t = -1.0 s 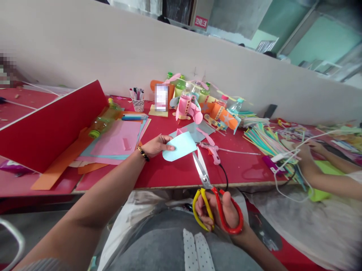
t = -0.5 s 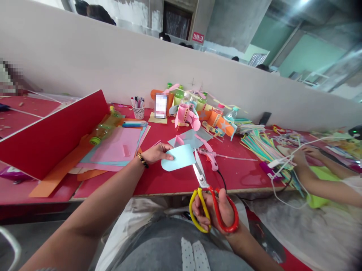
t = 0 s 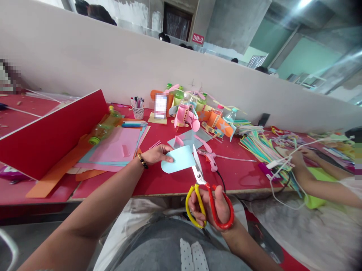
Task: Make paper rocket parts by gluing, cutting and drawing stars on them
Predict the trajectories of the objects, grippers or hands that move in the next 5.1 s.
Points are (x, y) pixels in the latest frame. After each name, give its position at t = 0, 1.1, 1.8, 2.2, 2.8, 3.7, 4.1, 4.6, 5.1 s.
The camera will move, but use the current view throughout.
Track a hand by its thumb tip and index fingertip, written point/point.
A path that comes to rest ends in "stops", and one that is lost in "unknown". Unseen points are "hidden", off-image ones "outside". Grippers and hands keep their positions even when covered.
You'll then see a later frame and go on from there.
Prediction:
scissors with red and yellow handles: (203, 184) (201, 182) (201, 184) (203, 185) (232, 178) (230, 155) (225, 146) (221, 144) (221, 144)
light blue paper wing with rounded end: (179, 159) (182, 160) (182, 160) (181, 162) (182, 162) (184, 154) (184, 153) (184, 154) (188, 150)
left hand: (173, 163)/(174, 159) (177, 167)/(178, 162) (176, 167)/(179, 163) (176, 169)/(177, 164) (175, 168)/(176, 163) (177, 162)/(177, 163) (178, 160)/(177, 162) (178, 160)/(179, 159) (176, 154)/(173, 157)
right hand: (224, 186)/(198, 203) (223, 186)/(195, 201) (221, 184)/(197, 204) (222, 188)/(198, 205) (231, 184)/(234, 185) (231, 160)/(235, 156) (226, 149)/(227, 144) (205, 138)/(207, 143) (195, 141)/(202, 146)

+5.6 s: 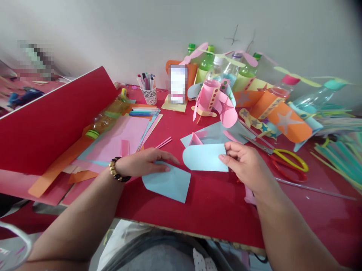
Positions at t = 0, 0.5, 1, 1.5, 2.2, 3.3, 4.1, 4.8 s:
light blue paper wing with rounded end: (206, 157) (195, 178) (190, 183) (191, 184) (191, 184) (191, 184) (195, 165) (194, 163)
light blue paper wing with rounded end: (167, 183) (176, 197) stops
thin pink paper strip: (165, 144) (165, 144) (167, 142) (166, 142) (196, 170) (213, 147) (207, 159) (205, 169)
pink hot glue gun: (249, 195) (249, 195) (249, 195) (249, 195) (249, 195) (249, 195) (248, 184) (247, 176)
pink paper tail fin piece: (195, 140) (195, 140) (195, 140) (195, 140) (195, 140) (191, 126) stops
left hand: (171, 170)/(181, 166) (161, 145)/(158, 144) (160, 146)/(161, 145) (160, 146)/(163, 143) (188, 166)/(189, 164) (185, 147)/(185, 143) (198, 180)/(202, 170) (196, 179)/(205, 167)
right hand: (219, 156)/(219, 156) (210, 174)/(201, 154) (207, 178)/(198, 157) (209, 170)/(203, 155) (206, 172)/(203, 177) (225, 155)/(225, 162) (215, 162)/(218, 167) (240, 170)/(258, 179)

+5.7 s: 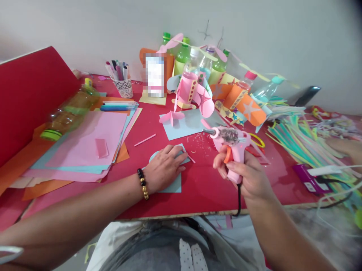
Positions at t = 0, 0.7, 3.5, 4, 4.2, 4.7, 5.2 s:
thin pink paper strip: (189, 157) (190, 157) (184, 150) stops
pink hot glue gun: (233, 142) (214, 133) (209, 136) stops
right hand: (227, 162)/(223, 154) (212, 147)/(206, 145) (204, 146)/(206, 150) (205, 147)/(207, 151) (204, 147)/(205, 151) stops

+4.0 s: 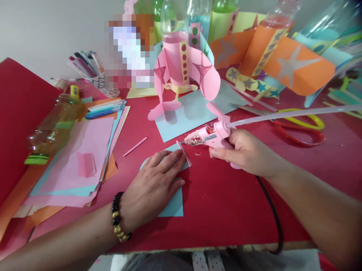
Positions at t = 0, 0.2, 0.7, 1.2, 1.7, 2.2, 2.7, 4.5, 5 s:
right hand: (210, 151)/(215, 155) (209, 151)/(213, 155) (207, 150)/(210, 154) (207, 150)/(210, 153) (208, 150)/(210, 153) (208, 152)/(200, 143) (209, 153)/(198, 140) unknown

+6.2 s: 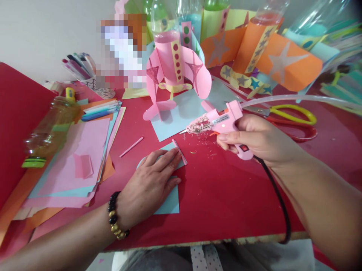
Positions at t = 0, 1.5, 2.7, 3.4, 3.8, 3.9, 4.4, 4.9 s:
left hand: (178, 177)/(183, 156) (178, 172)/(183, 156) (177, 174)/(185, 160) (175, 173)/(185, 160) (175, 174)/(185, 160) (176, 175)/(185, 160) (176, 173)/(185, 159) (174, 168)/(184, 158)
right hand: (217, 135)/(229, 148) (216, 138)/(227, 147) (214, 139)/(225, 148) (214, 140)/(224, 148) (213, 141)/(223, 147) (213, 141)/(224, 148) (214, 141)/(224, 149) (212, 141)/(222, 152)

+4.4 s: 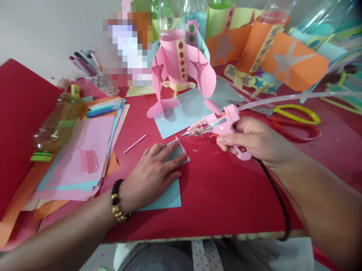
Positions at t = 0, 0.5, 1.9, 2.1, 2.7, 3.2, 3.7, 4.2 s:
light blue paper wing with rounded end: (172, 155) (172, 155) (159, 158) (156, 152) stops
light blue paper wing with rounded end: (165, 197) (165, 197) (165, 197) (165, 197) (165, 197) (165, 197) (142, 189) (186, 186)
thin pink paper strip: (183, 149) (183, 149) (169, 154) (167, 148) (173, 145) stops
thin pink paper strip: (135, 144) (135, 144) hidden hidden (139, 139) (180, 153) (151, 207) hidden
pink hot glue gun: (222, 123) (222, 124) (221, 124) (222, 125) (228, 125) (233, 116) (236, 114) (239, 114)
left hand: (178, 170)/(188, 157) (177, 165)/(187, 155) (165, 162)/(158, 151) (162, 154)/(158, 142) (137, 140)/(135, 142) (181, 158)/(181, 154) (144, 209)/(157, 191) (177, 186)/(179, 185)
right hand: (217, 138)/(227, 147) (216, 139)/(225, 149) (216, 138)/(226, 150) (216, 139)/(225, 150) (220, 139)/(228, 151) (226, 133)/(227, 144) (227, 132)/(229, 142) (229, 130)/(229, 140)

